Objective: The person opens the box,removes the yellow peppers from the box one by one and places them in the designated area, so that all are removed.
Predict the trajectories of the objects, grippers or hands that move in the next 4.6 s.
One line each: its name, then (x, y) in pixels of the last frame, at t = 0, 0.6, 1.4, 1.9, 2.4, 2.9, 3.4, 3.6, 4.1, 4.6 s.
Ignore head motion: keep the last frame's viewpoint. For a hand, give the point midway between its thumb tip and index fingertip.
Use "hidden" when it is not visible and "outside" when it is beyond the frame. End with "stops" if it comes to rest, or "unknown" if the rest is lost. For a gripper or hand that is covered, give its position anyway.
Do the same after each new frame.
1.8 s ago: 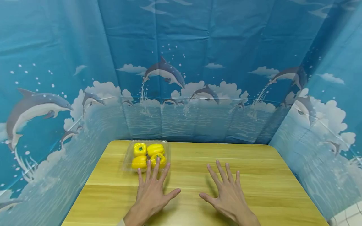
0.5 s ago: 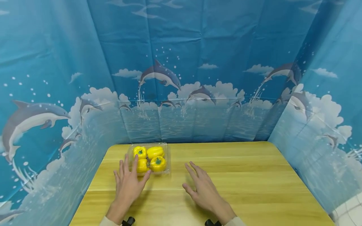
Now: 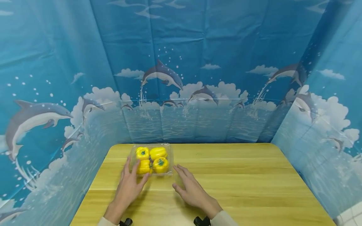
clear plastic clamshell box: (151, 160) (159, 164) (165, 167) (169, 169) (174, 172) (179, 174) (185, 178) (188, 179) (194, 181) (193, 181)
yellow bell pepper: (161, 165) (169, 170) (176, 172) (180, 175) (184, 178) (191, 181) (197, 184) (199, 185) (206, 188) (207, 187)
left hand: (149, 167) (156, 172) (162, 176) (166, 178) (169, 181) (173, 184) (179, 189) (181, 191) (185, 193) (174, 192)
right hand: (179, 174) (185, 180) (193, 184) (198, 187) (203, 189) (210, 191) (217, 193) (221, 193) (229, 193) (224, 185)

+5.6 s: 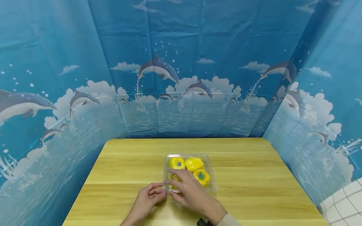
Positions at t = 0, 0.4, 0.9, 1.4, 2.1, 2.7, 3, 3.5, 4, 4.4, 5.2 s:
left hand: (170, 190) (170, 191) (170, 190) (170, 190) (171, 195) stops
right hand: (172, 188) (170, 191) (172, 193) stops

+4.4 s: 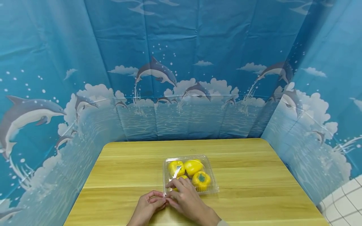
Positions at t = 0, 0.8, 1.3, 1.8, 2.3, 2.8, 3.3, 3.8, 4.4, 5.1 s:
right hand: (172, 198) (172, 198) (172, 196) (171, 182) (178, 183) (191, 174) (204, 166) (212, 157) (219, 148) (217, 151)

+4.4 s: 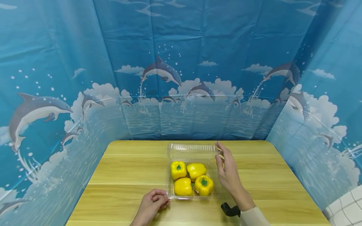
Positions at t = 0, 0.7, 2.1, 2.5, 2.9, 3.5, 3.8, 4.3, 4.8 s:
left hand: (173, 196) (173, 195) (172, 188) (173, 189) (173, 189) (177, 184) (179, 180) (181, 177) (182, 177)
right hand: (222, 149) (220, 151) (219, 156) (218, 158) (217, 160) (215, 162) (213, 164) (209, 168) (207, 176)

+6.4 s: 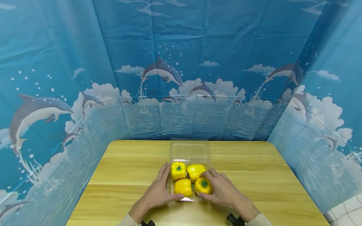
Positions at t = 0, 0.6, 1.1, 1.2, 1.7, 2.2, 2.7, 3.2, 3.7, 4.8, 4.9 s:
yellow bell pepper: (204, 186) (203, 186) (202, 183) (202, 182) (203, 179) (206, 178) (208, 175) (211, 172) (213, 170) (218, 167) (218, 167)
right hand: (205, 187) (204, 186) (203, 183) (203, 182) (205, 179) (207, 178) (210, 174) (213, 170) (216, 168) (220, 165) (221, 165)

